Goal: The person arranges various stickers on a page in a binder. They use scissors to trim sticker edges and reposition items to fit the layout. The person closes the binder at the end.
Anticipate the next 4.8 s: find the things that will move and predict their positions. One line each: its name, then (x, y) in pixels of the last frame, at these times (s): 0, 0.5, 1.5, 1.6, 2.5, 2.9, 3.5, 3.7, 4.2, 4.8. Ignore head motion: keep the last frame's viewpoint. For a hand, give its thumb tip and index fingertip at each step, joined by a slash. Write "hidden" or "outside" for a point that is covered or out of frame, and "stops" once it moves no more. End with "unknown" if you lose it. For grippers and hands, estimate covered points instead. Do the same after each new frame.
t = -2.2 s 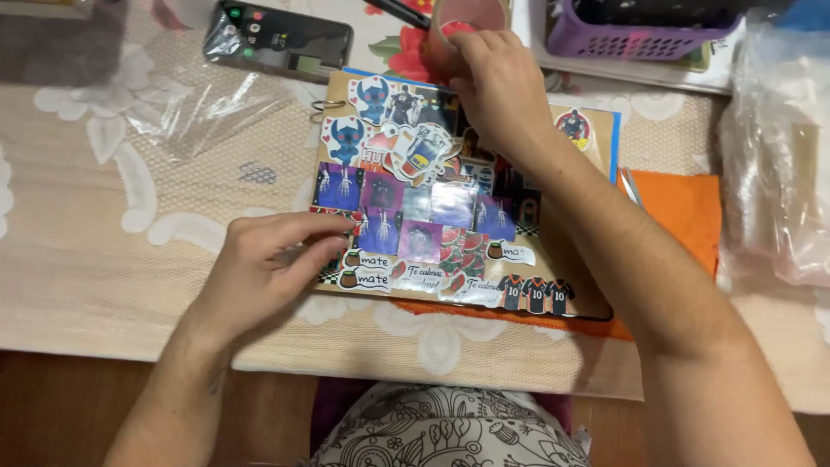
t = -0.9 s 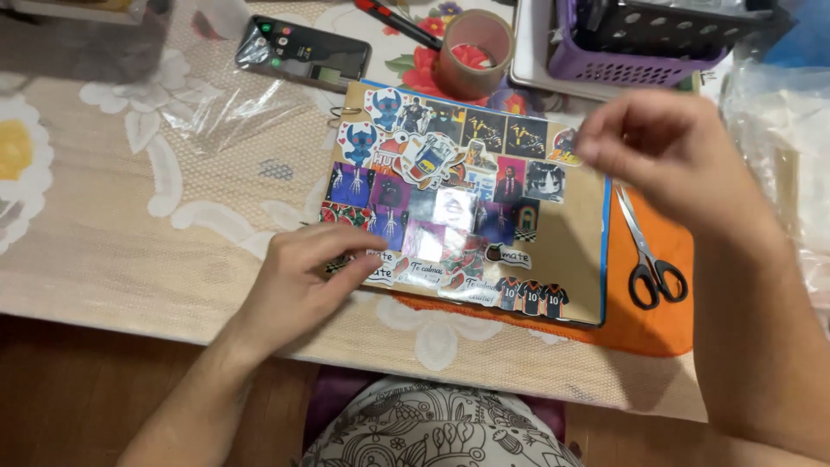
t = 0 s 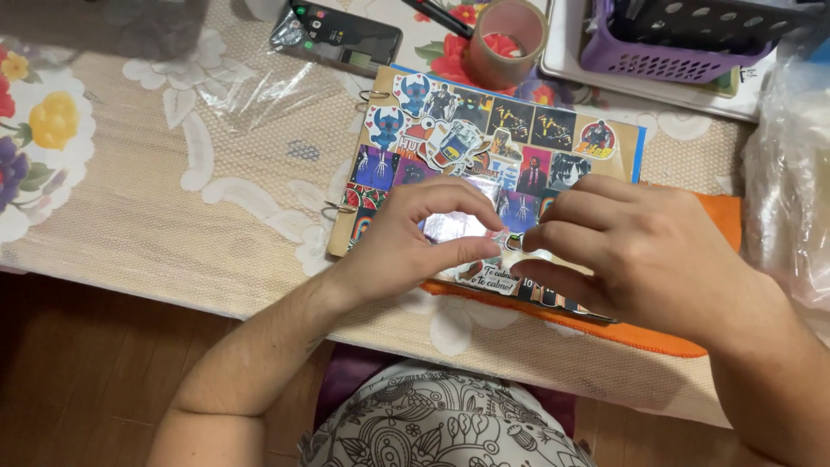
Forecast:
black-handled scissors: (639, 190) (639, 190) (709, 259) (714, 279) (572, 286) (576, 279) (546, 276) (583, 273) (676, 234) (676, 234)
left hand: (502, 247)/(499, 235) (497, 227)/(491, 229) (494, 204)/(491, 210) (511, 207)/(510, 213) (539, 213)/(539, 212) (530, 212)/(532, 218) (528, 212)/(506, 116) (497, 195)/(457, 98) (497, 211)/(472, 123) (515, 202)/(507, 153)
right hand: (516, 268)/(538, 247) (555, 246)/(538, 213) (697, 290)/(715, 244) (679, 315)/(721, 256) (526, 335)/(546, 296) (523, 318)/(552, 290) (532, 290)/(553, 276) (556, 304)/(575, 264) (628, 205)/(628, 196) (527, 206)/(531, 201)

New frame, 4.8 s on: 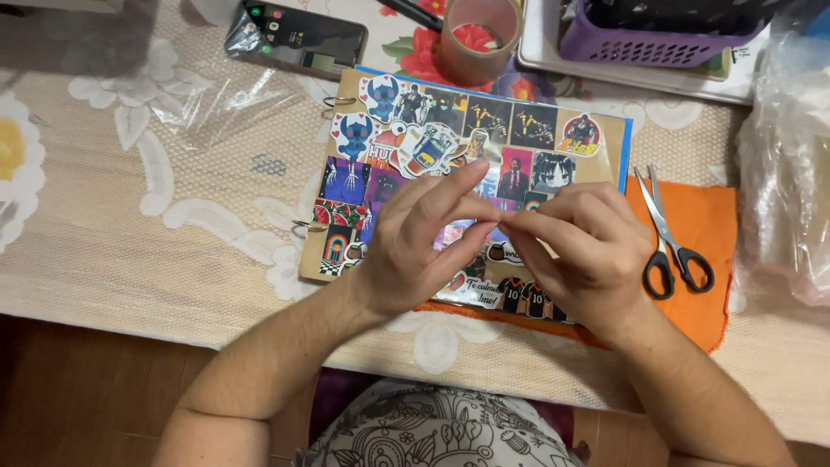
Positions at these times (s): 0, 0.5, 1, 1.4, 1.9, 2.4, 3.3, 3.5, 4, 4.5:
black-handled scissors: (665, 240) (665, 240) (665, 240) (665, 240) (665, 240) (665, 240) (660, 228) (659, 225) (665, 260) (507, 262)
left hand: (493, 214)/(476, 168) (483, 215)/(429, 125) (486, 244)/(498, 320) (472, 283)/(494, 313) (481, 227)/(416, 116) (480, 232)/(434, 111) (472, 208)/(410, 109) (467, 202)/(414, 110) (474, 214)/(425, 116) (472, 217)/(429, 123)
right hand: (507, 218)/(510, 214) (500, 210)/(508, 213) (518, 214)/(503, 220) (499, 217)/(489, 221) (491, 229)/(496, 219) (493, 237)/(497, 228) (559, 190)/(583, 123) (661, 240)/(672, 220) (613, 304)/(639, 253) (485, 302)/(507, 258)

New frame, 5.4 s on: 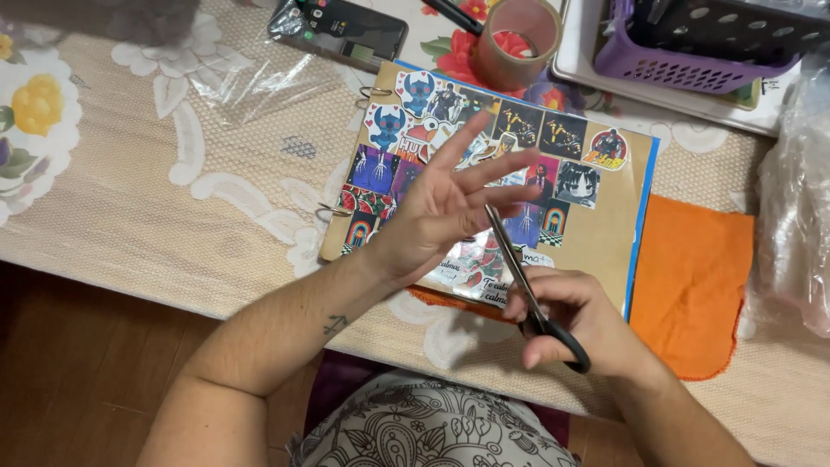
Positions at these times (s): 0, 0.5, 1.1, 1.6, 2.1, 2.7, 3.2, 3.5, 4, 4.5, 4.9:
black-handled scissors: (528, 293) (546, 293) (680, 253) (698, 246) stops
blue bottle sticker with red cap: (461, 146) (461, 146) (461, 146) (461, 146) (463, 127) (565, 126) (557, 244) (564, 248) (569, 262) (716, 167) (617, 197)
left hand: (492, 214)/(487, 112) (505, 233)/(497, 115) (517, 232)/(521, 221) (536, 350)/(548, 347) (546, 354)/(556, 351) (494, 234)/(495, 174) (504, 284)/(498, 150) (482, 316)/(472, 135) (484, 384)/(478, 186) (467, 301)/(455, 139) (471, 263)/(449, 128)
right hand: (529, 360)/(510, 321) (578, 369)/(533, 332) (688, 285)/(681, 274) (448, 128)/(445, 80) (458, 153)/(472, 127) (575, 125)/(561, 119) (561, 245)/(552, 241) (572, 250)/(572, 238) (572, 263)/(567, 252) (735, 157)/(756, 129) (636, 191)/(654, 165)

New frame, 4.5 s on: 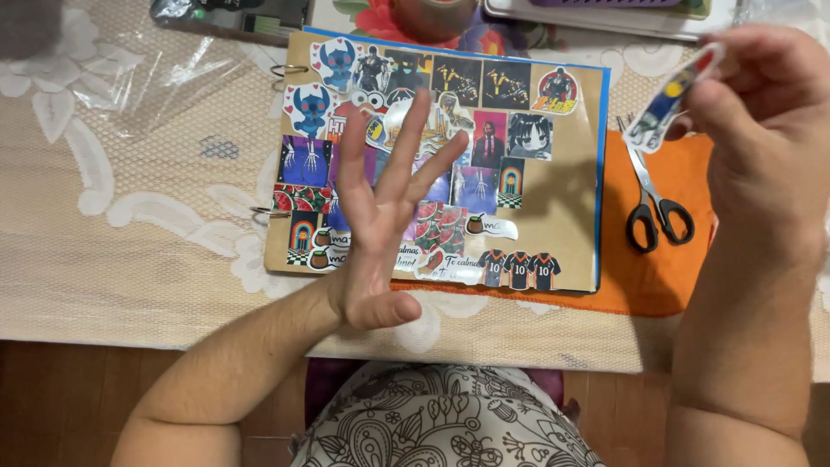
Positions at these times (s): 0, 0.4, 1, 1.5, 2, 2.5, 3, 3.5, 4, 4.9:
blue bottle sticker with red cap: (672, 97) (576, 145) (571, 135) (565, 135) (571, 130) stops
blue bottle sticker with red cap: (377, 131) (377, 131) (377, 131) (377, 131) (377, 131) (377, 131) (377, 131) (383, 126) (426, 145) (446, 194)
left hand: (409, 307)/(357, 124) (410, 261)/(357, 107) (410, 260)/(362, 109) (393, 236)/(379, 95) (398, 190)/(455, 120) (411, 209)/(492, 178) (392, 145)/(313, 30) (395, 142)/(345, 32) (407, 176)/(409, 164) (436, 232)/(442, 241)
right hand: (692, 81)/(712, 45) (596, 134)/(611, 101) (587, 127)/(604, 95) (587, 145)/(568, 143) (522, 175)/(507, 170) (527, 179)/(509, 176) (472, 167)/(478, 101) (443, 193)/(448, 103) (461, 177)/(474, 122) (471, 186)/(457, 194)

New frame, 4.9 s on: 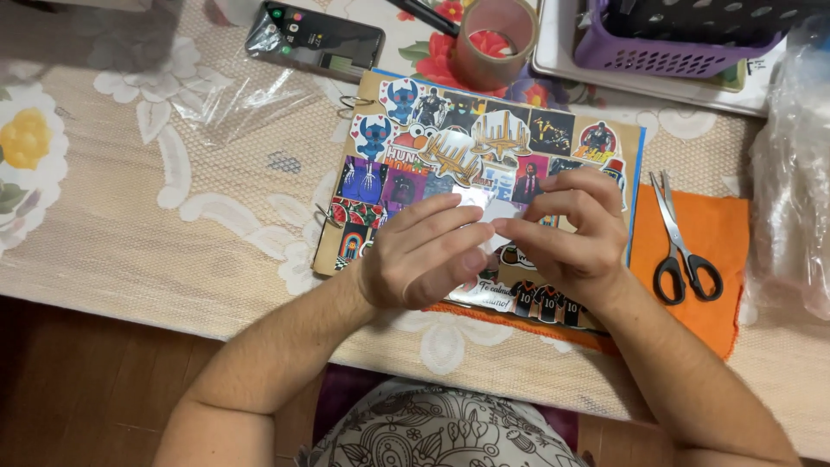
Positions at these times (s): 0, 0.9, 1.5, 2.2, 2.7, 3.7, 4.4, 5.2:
blue bottle sticker with red cap: (498, 223) (575, 238) (570, 222) stops
gold and white emblem sticker: (451, 154) (451, 154) (451, 154) (444, 148) (436, 146) (599, 257) (511, 238) (451, 154)
left hand: (484, 256)/(495, 263) (489, 223)/(456, 202) (492, 231)/(475, 205) (508, 292)/(508, 295) (486, 235)/(468, 215) (469, 209)/(467, 182) (499, 239)/(478, 151) (428, 160)/(385, 104)
right hand: (514, 219)/(501, 225) (592, 237)/(604, 210) (576, 222)/(580, 208) (453, 186)/(450, 121) (446, 123)/(455, 123) (616, 261)/(634, 233) (530, 264)/(545, 260) (581, 228)/(596, 193)

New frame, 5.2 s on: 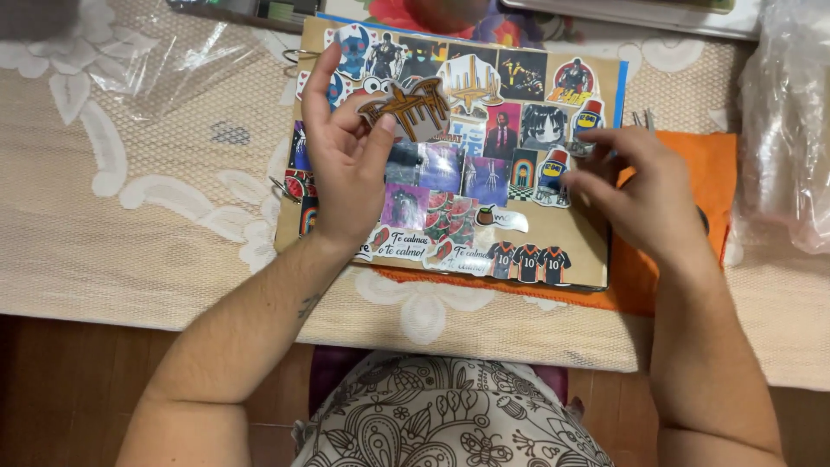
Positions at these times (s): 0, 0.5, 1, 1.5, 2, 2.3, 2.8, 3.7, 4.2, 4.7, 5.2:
blue bottle sticker with red cap: (586, 126) (586, 126) (586, 126) (586, 126) (586, 126) (586, 126) (586, 126) (590, 129) (581, 66) (565, 80) (556, 79)
gold and white emblem sticker: (407, 108) (413, 110) (409, 111) (413, 116) (420, 115) (424, 115) (421, 118) (412, 118) (415, 115) (408, 110) (446, 162)
round red superhero sticker: (572, 82) (569, 82) (568, 81) (576, 63) (561, 216) (554, 223) stops
left hand: (390, 117)/(334, 55) (395, 119)/(345, 57) (393, 117)/(345, 55) (395, 118)/(347, 55) (398, 119)/(350, 55) (400, 120)/(350, 57) (399, 123)/(351, 61) (396, 122)/(350, 58) (398, 121)/(350, 56) (397, 118)/(349, 54) (439, 148)/(409, 74)
right hand: (565, 181)/(579, 141) (570, 110)/(590, 79) (567, 109)/(586, 66) (588, 53)/(603, 58) (578, 214)/(579, 194) (569, 220)/(573, 199) (548, 227)/(565, 202) (593, 122)/(601, 120) (584, 61)/(593, 55) (564, 83)/(578, 31) (535, 97)/(555, 77)

